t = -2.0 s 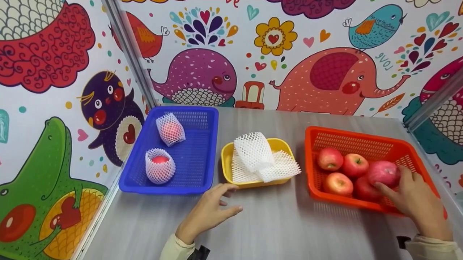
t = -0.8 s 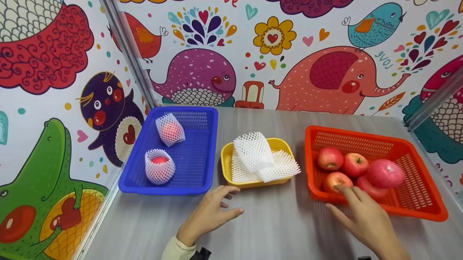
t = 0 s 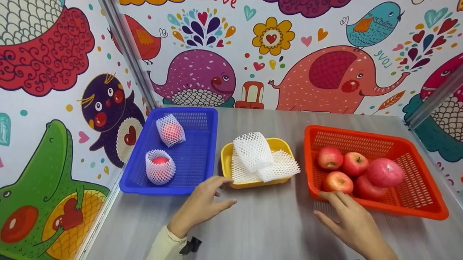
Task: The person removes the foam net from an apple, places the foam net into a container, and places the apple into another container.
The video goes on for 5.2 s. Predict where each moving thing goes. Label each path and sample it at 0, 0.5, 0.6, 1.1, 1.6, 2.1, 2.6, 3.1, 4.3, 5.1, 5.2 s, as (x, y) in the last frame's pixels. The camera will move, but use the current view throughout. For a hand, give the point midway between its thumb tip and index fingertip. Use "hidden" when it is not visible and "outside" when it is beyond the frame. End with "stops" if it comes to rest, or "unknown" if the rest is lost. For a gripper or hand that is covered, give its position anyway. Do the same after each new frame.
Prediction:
pinkish-red apple: (160, 166) (162, 168) (163, 168) (165, 170) (165, 173) (165, 173) (166, 170) (174, 163) (218, 183) (246, 203) (249, 204)
white foam net: (161, 168) (161, 168) (163, 169) (169, 171) (169, 173) (169, 174) (170, 170) (178, 164) (221, 185) (247, 205) (250, 206)
left hand: (234, 194) (197, 158) (190, 154) (170, 168) (163, 175) (163, 175) (168, 171) (174, 165) (222, 188) (247, 207) (250, 208)
right hand: (316, 208) (316, 211) (316, 211) (318, 215) (315, 216) (315, 217) (314, 217) (312, 217) (310, 219) (303, 217) (301, 217)

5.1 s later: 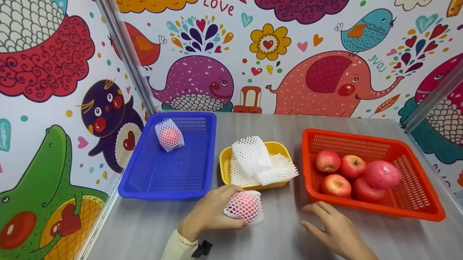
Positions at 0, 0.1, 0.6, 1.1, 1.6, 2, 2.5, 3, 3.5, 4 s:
pinkish-red apple: (245, 206) (248, 207) (253, 209) (257, 210) (259, 212) (261, 212) (263, 216) (265, 217) (271, 216) (276, 219)
white foam net: (245, 207) (247, 208) (253, 210) (256, 211) (258, 213) (259, 213) (262, 218) (262, 218) (263, 215) (259, 211)
left hand: (245, 210) (249, 211) (253, 213) (257, 213) (259, 215) (260, 214) (265, 218) (264, 218) (254, 213) (246, 207)
right hand: (302, 220) (300, 220) (295, 219) (285, 216) (278, 216) (275, 218) (273, 222) (274, 224) (277, 222) (278, 223)

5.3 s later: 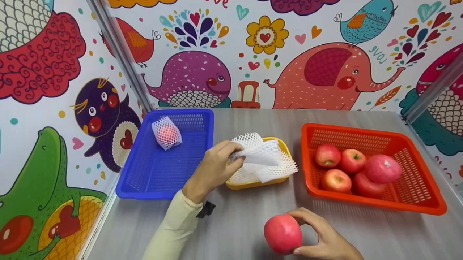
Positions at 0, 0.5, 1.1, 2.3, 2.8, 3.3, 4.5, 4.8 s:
pinkish-red apple: (283, 233) (285, 232) (287, 232) (286, 232) (286, 232) (308, 209) (361, 175) (361, 177)
white foam net: (260, 152) (271, 137) (269, 159) (260, 154) stops
left hand: (243, 158) (258, 140) (260, 165) (250, 178) (249, 203) (250, 209) stops
right hand: (290, 237) (290, 235) (292, 236) (291, 236) (291, 234) (314, 213) (366, 180) (368, 180)

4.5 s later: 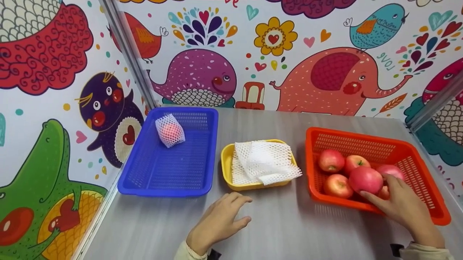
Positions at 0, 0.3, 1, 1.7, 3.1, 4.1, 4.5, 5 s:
white foam net: (170, 131) (170, 131) (170, 131) (170, 131) (170, 131) (175, 122) stops
left hand: (251, 213) (251, 213) (251, 214) (246, 208) (183, 133) (178, 139) (172, 134) (171, 130)
right hand: (370, 187) (371, 187) (341, 201) (322, 210) (301, 220) (301, 223) stops

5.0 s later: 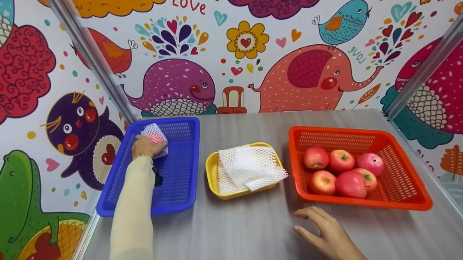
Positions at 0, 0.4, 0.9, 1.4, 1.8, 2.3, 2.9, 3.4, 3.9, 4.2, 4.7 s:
pinkish-red apple: (154, 140) (158, 138) (180, 158) (208, 185) (224, 209) (239, 228) (246, 234) (250, 236) (255, 234) (263, 236) (265, 231)
white foam net: (155, 136) (158, 135) (182, 155) (211, 184) (229, 208) (245, 228) (253, 234) (256, 235) (260, 235) (265, 237) (263, 233)
left hand: (152, 145) (156, 140) (182, 159) (209, 186) (225, 210) (239, 229) (247, 234) (251, 236) (256, 234) (261, 237) (252, 229)
right hand: (293, 226) (290, 227) (289, 228) (287, 229) (286, 230) (284, 232) (275, 233) (272, 231) (269, 235) (264, 238) (269, 232)

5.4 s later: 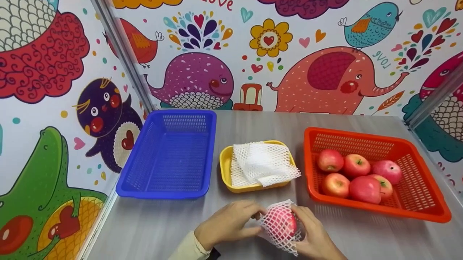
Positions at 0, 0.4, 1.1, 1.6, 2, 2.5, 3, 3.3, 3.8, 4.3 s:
pinkish-red apple: (281, 222) (291, 219) (300, 217) (299, 219) (303, 219) (303, 218) (305, 216) (307, 213) (331, 189) (327, 183)
white foam net: (279, 226) (273, 220) (254, 189) (245, 143) (249, 160) (247, 159) stops
left hand: (264, 227) (253, 222) (232, 194) (229, 155) (242, 178) (243, 183) (239, 195) (235, 198) (234, 200) (233, 202)
right hand: (282, 227) (290, 222) (301, 221) (300, 222) (303, 223) (303, 223) (305, 220) (308, 217) (332, 191) (336, 179)

